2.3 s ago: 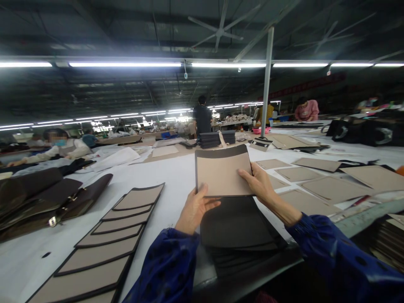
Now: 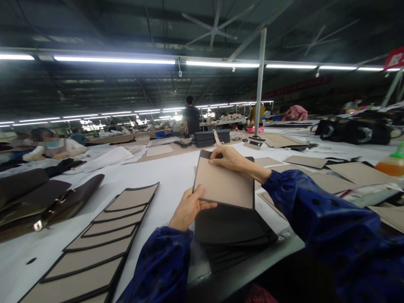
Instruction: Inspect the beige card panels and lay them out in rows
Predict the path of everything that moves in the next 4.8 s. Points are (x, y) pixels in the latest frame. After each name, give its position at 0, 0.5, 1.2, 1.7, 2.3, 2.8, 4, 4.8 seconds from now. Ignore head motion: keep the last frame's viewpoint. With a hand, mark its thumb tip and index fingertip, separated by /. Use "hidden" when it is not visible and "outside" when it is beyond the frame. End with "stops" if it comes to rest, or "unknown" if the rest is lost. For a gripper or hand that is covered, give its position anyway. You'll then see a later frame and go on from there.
beige panel with dark backing: (225, 179) (206, 163) (206, 161) (201, 166) (201, 165) (203, 168) (221, 176) (192, 167)
left hand: (206, 185)/(210, 185) (190, 176)/(192, 173) (191, 175)/(203, 174) (193, 178)/(192, 174) (193, 180)/(191, 174) (198, 179)/(201, 182) (208, 186)/(212, 190) (187, 179)/(190, 180)
right hand: (211, 161)/(211, 157) (225, 170)/(223, 175) (222, 171)/(222, 174) (223, 165)/(216, 175) (219, 180)/(215, 177) (221, 159)/(225, 147) (215, 157)/(223, 160) (210, 169)/(206, 164)

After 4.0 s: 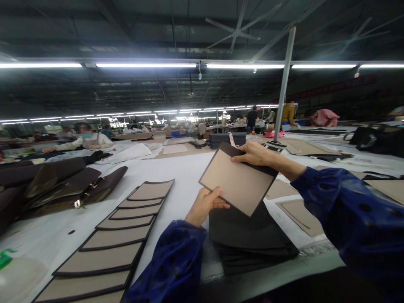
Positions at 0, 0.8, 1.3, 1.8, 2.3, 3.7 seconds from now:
beige panel with dark backing: (238, 178) (208, 167) (211, 168) (226, 170) (221, 170) (202, 161)
left hand: (224, 187)/(228, 192) (204, 178)/(206, 179) (206, 178)/(209, 181) (215, 182)/(220, 187) (212, 181)/(214, 191) (198, 175)/(201, 176)
right hand: (233, 159)/(241, 162) (227, 170)/(223, 165) (227, 161)/(225, 154) (228, 157)/(229, 157) (222, 154)/(228, 152) (219, 167)/(218, 166)

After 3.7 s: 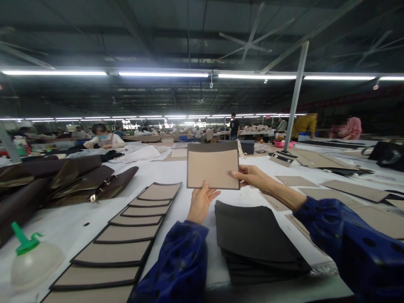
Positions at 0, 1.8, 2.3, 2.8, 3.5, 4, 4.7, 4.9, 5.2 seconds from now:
beige panel with dark backing: (213, 166) hidden (165, 187) stops
beige card panel: hidden (227, 177) (227, 177) (228, 178) (226, 168) (224, 170) (251, 211) (252, 220) (253, 226)

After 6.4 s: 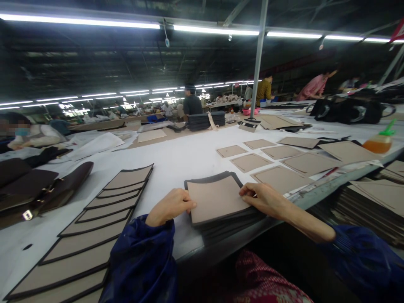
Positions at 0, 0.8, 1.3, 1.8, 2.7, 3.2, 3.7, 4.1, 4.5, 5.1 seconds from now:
beige card panel: (218, 199) (216, 198) (214, 185) (211, 159) (221, 177) (220, 176) (188, 159) (183, 155) (195, 157) (196, 155)
dark leather panel: (218, 197) (216, 195) (214, 182) (212, 156) (226, 174) (225, 172) (190, 156) (184, 152) (196, 154) (196, 153)
left hand: (195, 204)/(188, 213) (195, 184)/(186, 195) (197, 178)/(190, 172) (162, 161)/(185, 158) (197, 176)/(202, 169) (197, 176)/(202, 168) (174, 166)/(174, 164) (171, 165)/(169, 160) (169, 165)/(179, 159) (186, 169)/(186, 164)
right hand: (245, 197)/(240, 196) (243, 197)/(238, 198) (240, 192)/(239, 174) (227, 153)/(226, 156) (216, 139)/(218, 144) (213, 140)/(219, 145) (219, 133)/(216, 137) (200, 173)/(203, 176) (218, 169)/(222, 170) (223, 152)/(231, 165)

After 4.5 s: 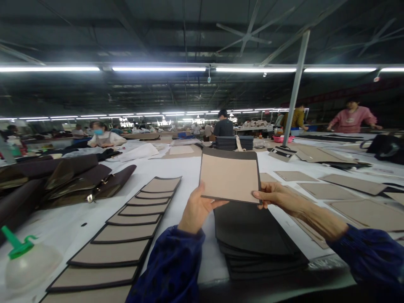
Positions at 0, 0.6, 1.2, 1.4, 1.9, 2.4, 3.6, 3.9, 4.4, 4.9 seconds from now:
beige card panel: (230, 178) (233, 177) (227, 174) (229, 176) (231, 177) (232, 178) (234, 176) (234, 176) (241, 183) (241, 184)
dark leather panel: (230, 176) (232, 175) (227, 172) (229, 173) (231, 175) (232, 176) (234, 174) (233, 173) (240, 180) (241, 181)
left hand: (206, 181)/(215, 178) (220, 189)/(219, 183) (218, 187)/(216, 180) (218, 188)/(219, 181) (210, 182)/(219, 178) (219, 189)/(218, 182) (219, 187)/(224, 186) (223, 190)/(223, 184) (226, 194)/(225, 187) (226, 194)/(225, 187)
right hand: (252, 196)/(254, 198) (261, 179)/(266, 194) (250, 185)/(253, 190) (254, 185)/(258, 192) (253, 187)/(258, 193) (265, 176)/(257, 193) (259, 183)/(260, 192) (258, 181)/(260, 196) (265, 158)/(258, 159) (260, 161)/(263, 165)

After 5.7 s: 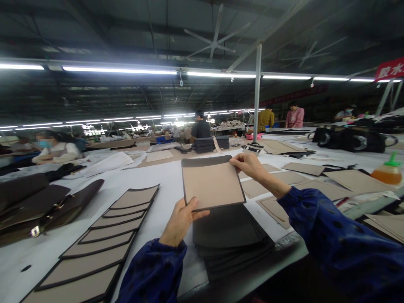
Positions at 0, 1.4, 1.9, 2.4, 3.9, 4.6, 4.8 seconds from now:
beige card panel: (213, 185) (148, 172) (146, 182) (143, 192) stops
dark leather panel: (213, 183) (149, 171) (146, 181) (143, 192) stops
beige card panel: (278, 210) (278, 210) (278, 210) (278, 210) (278, 210) (353, 213) (356, 190)
left hand: (200, 197)/(200, 189) (186, 199)/(191, 200) unknown
right hand: (229, 160)/(231, 164) (157, 167)/(157, 166) unknown

